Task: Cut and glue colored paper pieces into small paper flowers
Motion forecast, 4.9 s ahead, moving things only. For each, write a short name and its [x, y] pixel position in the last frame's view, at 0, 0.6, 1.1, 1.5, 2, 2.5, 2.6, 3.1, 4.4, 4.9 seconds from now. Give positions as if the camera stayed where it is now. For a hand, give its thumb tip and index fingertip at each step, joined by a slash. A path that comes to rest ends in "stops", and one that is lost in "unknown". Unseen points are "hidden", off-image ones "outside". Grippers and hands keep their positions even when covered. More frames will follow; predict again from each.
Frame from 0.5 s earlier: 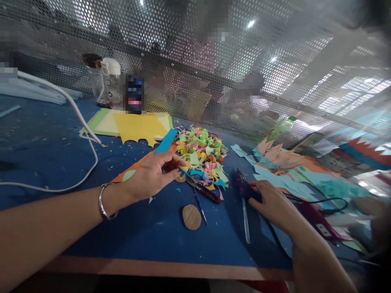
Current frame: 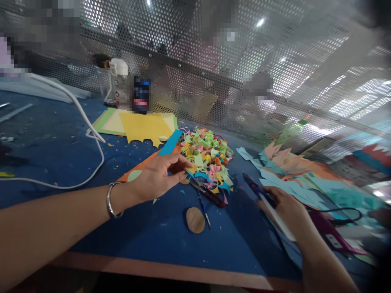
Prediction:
small yellow paper piece: [191, 170] [195, 173] [196, 177] [196, 178] [197, 179] [196, 178] [197, 178] [192, 175] [189, 181] [192, 180]
blue hot glue gun: [260, 192] [246, 203] [236, 205] [235, 206] [236, 207] [238, 208] [239, 208] [254, 196] [257, 204] [257, 204]
left hand: [187, 174]/[191, 170] [187, 177]/[192, 175] [188, 180]/[194, 179] [188, 181]/[194, 180] [188, 181]/[194, 179] [188, 181]/[194, 179] [189, 181]/[195, 175] [194, 181]/[188, 175] [191, 188]/[191, 178] [193, 182]/[189, 182]
right hand: [258, 197]/[257, 192] [237, 210]/[232, 207] [229, 213]/[224, 209] [229, 213]/[226, 207] [229, 215]/[225, 210] [231, 215]/[230, 216] [232, 215]/[230, 217] [255, 204]/[252, 196] [197, 181]/[196, 185] [196, 182]/[195, 188]

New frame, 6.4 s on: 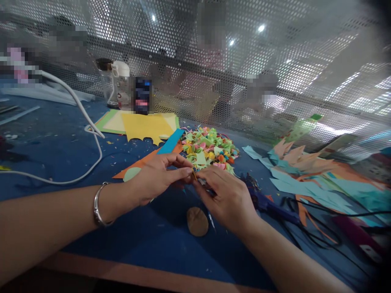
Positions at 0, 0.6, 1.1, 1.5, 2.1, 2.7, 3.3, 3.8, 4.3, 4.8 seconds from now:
left hand: [196, 172]/[192, 170] [196, 173]/[189, 168] [195, 173]/[190, 169] [197, 172]/[191, 170] [199, 178]/[191, 172] [195, 176]/[192, 172] [198, 179]/[193, 171] [198, 188]/[193, 163] stops

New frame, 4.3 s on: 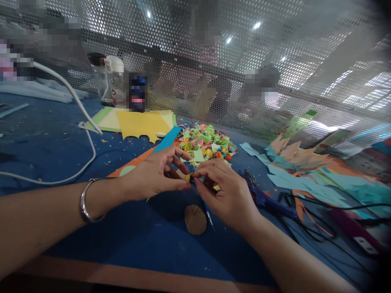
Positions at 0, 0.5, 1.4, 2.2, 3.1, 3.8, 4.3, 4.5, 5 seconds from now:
small yellow paper piece: [188, 177] [189, 179] [188, 182] [186, 174] [185, 168] [187, 178] [187, 183] stops
blue hot glue gun: [266, 202] [266, 202] [266, 202] [266, 202] [260, 196] [240, 207] [229, 209] [227, 209] [226, 210]
left hand: [194, 188]/[189, 162] [195, 188]/[190, 160] [193, 191]/[191, 162] [187, 172]/[184, 160] [183, 169]/[180, 154] [186, 179]/[182, 177] [185, 183]/[183, 182] stops
right hand: [198, 178]/[194, 180] [199, 179]/[194, 181] [198, 179]/[194, 182] [196, 180]/[191, 182] [266, 204]/[260, 191] [241, 217]/[236, 214] [230, 218]/[227, 219] stops

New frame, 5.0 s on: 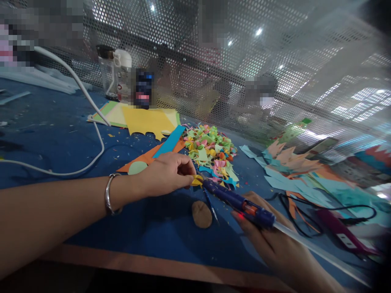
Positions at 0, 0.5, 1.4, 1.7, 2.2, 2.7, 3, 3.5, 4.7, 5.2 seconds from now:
small yellow paper piece: [197, 181] [197, 181] [197, 182] [199, 182] [198, 171] [200, 174] [199, 171] [202, 172] [209, 167] [207, 168]
blue hot glue gun: [239, 203] [240, 204] [242, 204] [256, 197] [266, 191] [277, 198] stops
left hand: [194, 179]/[193, 180] [193, 180]/[193, 180] [194, 182]/[194, 183] [197, 181]/[196, 180] [195, 168]/[193, 167] [198, 172]/[195, 171] [199, 169]/[196, 170] [206, 176]/[197, 176] [204, 173]/[201, 158] [202, 175]/[199, 163]
right hand: [238, 213]/[234, 213] [239, 212]/[236, 215] [239, 213]/[238, 216] [249, 205]/[247, 202] [269, 197]/[267, 190] [218, 184]/[217, 179] [209, 173]/[207, 178] [208, 175]/[204, 182] [213, 169]/[212, 176] [210, 171]/[209, 178]

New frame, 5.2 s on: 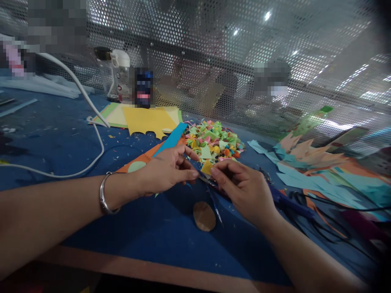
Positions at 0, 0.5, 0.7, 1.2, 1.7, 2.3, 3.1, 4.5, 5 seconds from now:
small yellow paper piece: [207, 167] [209, 167] [206, 169] [201, 174] [198, 176] [196, 175] [196, 174] [181, 191] [181, 191]
left hand: [202, 174]/[198, 162] [183, 150]/[184, 152] [183, 154]/[190, 147] [198, 172]/[201, 160] [196, 178]/[204, 165] [194, 179]/[204, 166] [195, 177]/[203, 168] [182, 166]/[195, 162] [179, 209]/[175, 197]
right hand: [211, 169]/[211, 178] [213, 169]/[213, 177] [210, 171]/[211, 179] [204, 176]/[204, 182] [202, 181]/[202, 187] [202, 181]/[202, 186] [204, 179]/[202, 182] [216, 171]/[217, 177] [213, 176]/[214, 182]

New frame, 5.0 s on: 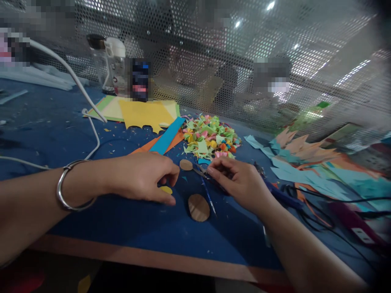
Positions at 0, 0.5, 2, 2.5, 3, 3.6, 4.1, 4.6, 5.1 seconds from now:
light green paper piece: hidden hidden [136, 163] [142, 148] [149, 132] [186, 155] [185, 156] [179, 146] [180, 145]
dark thread snips: [205, 175] [205, 175] [205, 175] [205, 175] [216, 162] [217, 146] [209, 154] [203, 154] [203, 156]
left hand: [174, 200]/[171, 189] [175, 170]/[184, 168] [135, 179]/[137, 161] unknown
right hand: [208, 169]/[209, 175] [212, 167]/[214, 174] [214, 172]/[217, 176] [212, 172]/[214, 176] [213, 168]/[215, 172] [213, 159]/[212, 158] [205, 164]/[203, 171] [203, 163]/[202, 170] [204, 165]/[203, 174]

